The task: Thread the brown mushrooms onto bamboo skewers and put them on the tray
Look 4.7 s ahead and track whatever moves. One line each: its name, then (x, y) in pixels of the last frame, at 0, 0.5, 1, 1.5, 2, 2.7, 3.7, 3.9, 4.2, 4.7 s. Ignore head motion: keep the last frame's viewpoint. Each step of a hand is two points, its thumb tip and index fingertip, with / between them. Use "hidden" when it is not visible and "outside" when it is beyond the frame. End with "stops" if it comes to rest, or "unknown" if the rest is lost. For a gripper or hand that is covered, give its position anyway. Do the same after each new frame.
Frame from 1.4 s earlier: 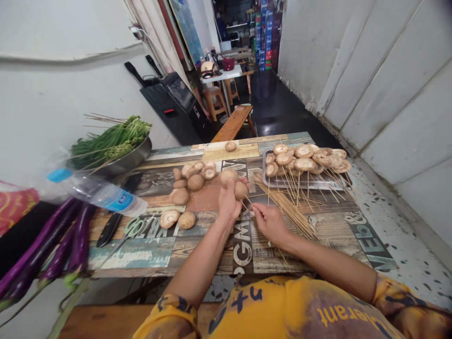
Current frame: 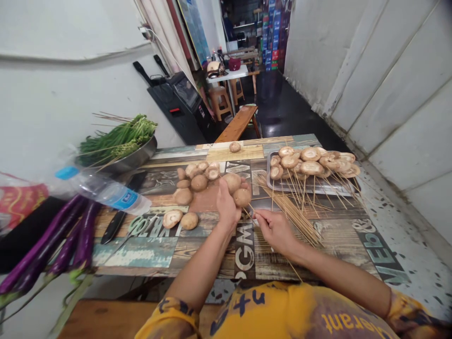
left hand: (221, 178)/(236, 179) (225, 177)/(241, 178) (224, 176)/(235, 178) (226, 176)/(242, 179) (225, 175)/(236, 178) (212, 174)/(237, 170) (222, 177)/(232, 175) (223, 178)/(233, 175) (228, 180)/(239, 174) (220, 182)/(231, 172)
right hand: (257, 216)/(252, 224) (256, 212)/(252, 220) (261, 215)/(255, 220) (258, 213)/(253, 220) (258, 213)/(254, 213) (255, 219)/(250, 212) (259, 218)/(253, 221) stops

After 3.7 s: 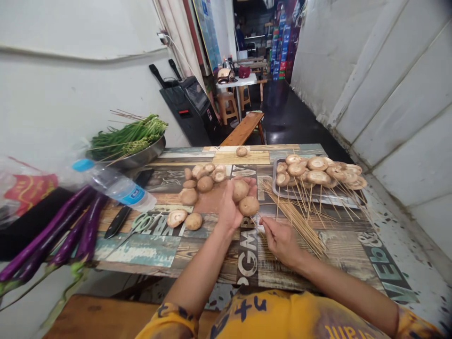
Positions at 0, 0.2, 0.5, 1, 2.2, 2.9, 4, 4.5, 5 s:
large brown mushroom: (239, 190) (241, 190) (246, 192) (238, 190) (248, 183) (236, 178) (245, 182) (254, 187) (251, 186)
small brown mushroom: (249, 206) (251, 207) (255, 210) (248, 206) (264, 197) (251, 190) (252, 197) (258, 205) (257, 203)
bamboo skewer: hidden hidden hidden hidden (277, 211) (266, 213) (266, 224) (268, 231) (269, 231)
bamboo skewer: (259, 221) (260, 222) (263, 223) (258, 220) (280, 209) (270, 209) (268, 222) (271, 231) (272, 231)
left hand: (232, 180)/(240, 179) (233, 181)/(242, 179) (238, 184)/(248, 179) (231, 185)/(240, 175) (242, 183)/(250, 175) (243, 184)/(240, 173) (246, 182)/(261, 189) (260, 188)/(263, 195) (257, 186)/(260, 191)
right hand: (265, 224)/(258, 226) (266, 225)/(259, 228) (265, 223)/(258, 224) (266, 225)/(260, 227) (271, 208)/(271, 216) (267, 209)/(262, 217) (254, 214)/(253, 218) (256, 217)/(257, 231) (255, 217)/(255, 232)

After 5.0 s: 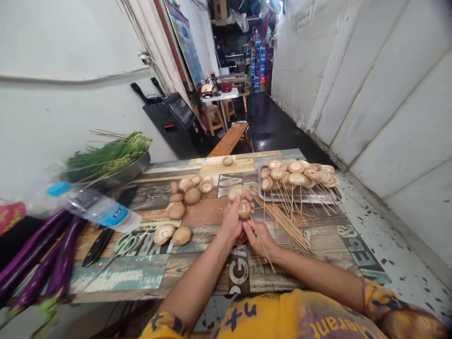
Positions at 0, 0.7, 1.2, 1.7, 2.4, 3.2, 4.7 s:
large brown mushroom: (237, 193) (237, 193) (236, 194) (211, 185) (270, 159) (287, 162) (287, 162)
small brown mushroom: (244, 209) (244, 210) (243, 212) (223, 197) (278, 171) (290, 170) (290, 170)
round tan mushroom: (182, 235) (182, 235) (182, 235) (182, 235) (182, 235) hidden (222, 198)
bamboo skewer: (256, 234) (256, 234) (254, 235) (238, 218) (285, 194) hidden hidden
bamboo skewer: (258, 234) (258, 233) (257, 235) (243, 214) (291, 192) hidden hidden
left hand: (242, 193)/(245, 197) (242, 194)/(244, 195) (242, 195)/(244, 195) (211, 185)/(222, 183) (228, 191)/(234, 186) (196, 203)/(193, 196) (222, 195)/(222, 189)
right hand: (242, 223)/(244, 237) (242, 219)/(249, 233) (239, 224)/(242, 237) (247, 217)/(244, 225) (285, 198)/(286, 207) (287, 237)/(288, 238) unknown

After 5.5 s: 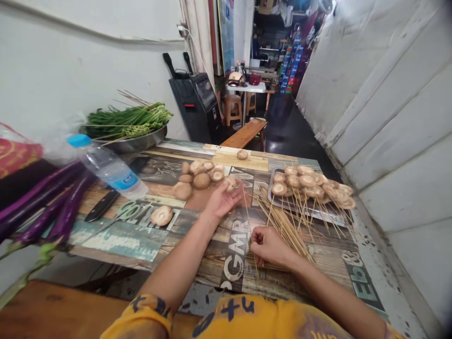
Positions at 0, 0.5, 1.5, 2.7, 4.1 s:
round tan mushroom: (230, 184) (234, 186) (241, 190) (243, 192) (246, 197)
left hand: (230, 182)/(233, 181) (235, 184)/(236, 182) (239, 188)/(241, 187) (243, 190)/(244, 190) (247, 187)/(246, 193)
right hand: (254, 249)/(254, 246) (256, 222)/(249, 220) (257, 226)/(249, 221) (258, 226)/(249, 221) (254, 225)/(248, 227)

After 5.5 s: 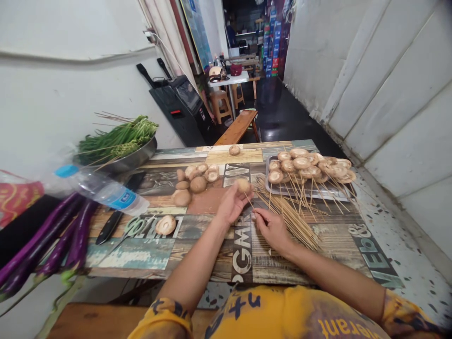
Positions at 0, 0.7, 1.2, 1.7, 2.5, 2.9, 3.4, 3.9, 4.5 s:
round tan mushroom: (243, 186) (243, 192) (247, 197) (248, 198) (243, 203) (246, 204) stops
brown mushroom with pale underside: (166, 225) (166, 225) (166, 225) (166, 225) (180, 203) (231, 187) (225, 187) (228, 187) (231, 189)
bamboo skewer: (256, 213) (254, 215) (253, 213) (255, 211) (252, 214) (253, 215) stops
left hand: (236, 180)/(244, 182) (239, 184)/(246, 186) (239, 183)/(251, 186) (237, 180)/(246, 183) (182, 202)/(185, 194) (223, 181)/(233, 179) (217, 181)/(226, 179) (220, 181)/(229, 180) (224, 183)/(233, 182)
right hand: (257, 215)/(250, 212) (255, 219)/(249, 223) (256, 216)/(249, 216) (258, 217)/(251, 214) (257, 222)/(249, 219) (257, 223)/(250, 221) (256, 227)/(249, 227) stops

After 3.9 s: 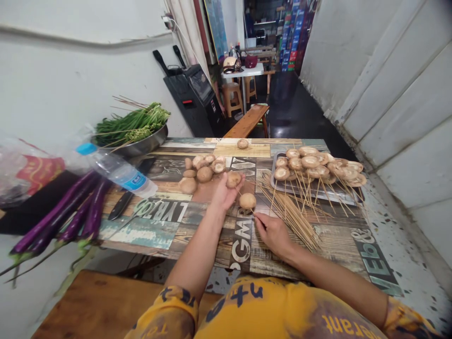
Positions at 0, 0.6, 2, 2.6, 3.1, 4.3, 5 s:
round tan mushroom: (247, 202) (248, 200) (258, 198) (251, 203) (253, 200) (241, 192) (239, 192)
brown mushroom with pale underside: (234, 179) (237, 181) (244, 179) (236, 183) (243, 186) (233, 180) (232, 181)
bamboo skewer: (254, 214) (255, 212) (263, 209) (257, 214) (259, 214) (254, 216) (252, 219)
left hand: (226, 173)/(235, 173) (230, 175)/(239, 175) (258, 186)/(265, 185) (219, 174)/(239, 171) (229, 175)/(246, 176) (225, 172)/(240, 173) (224, 173)/(240, 175)
right hand: (257, 219)/(251, 219) (258, 218)/(252, 218) (260, 210)/(254, 210) (258, 215)/(254, 218) (258, 213)/(255, 218) (300, 225)/(299, 225) (308, 239)/(310, 245)

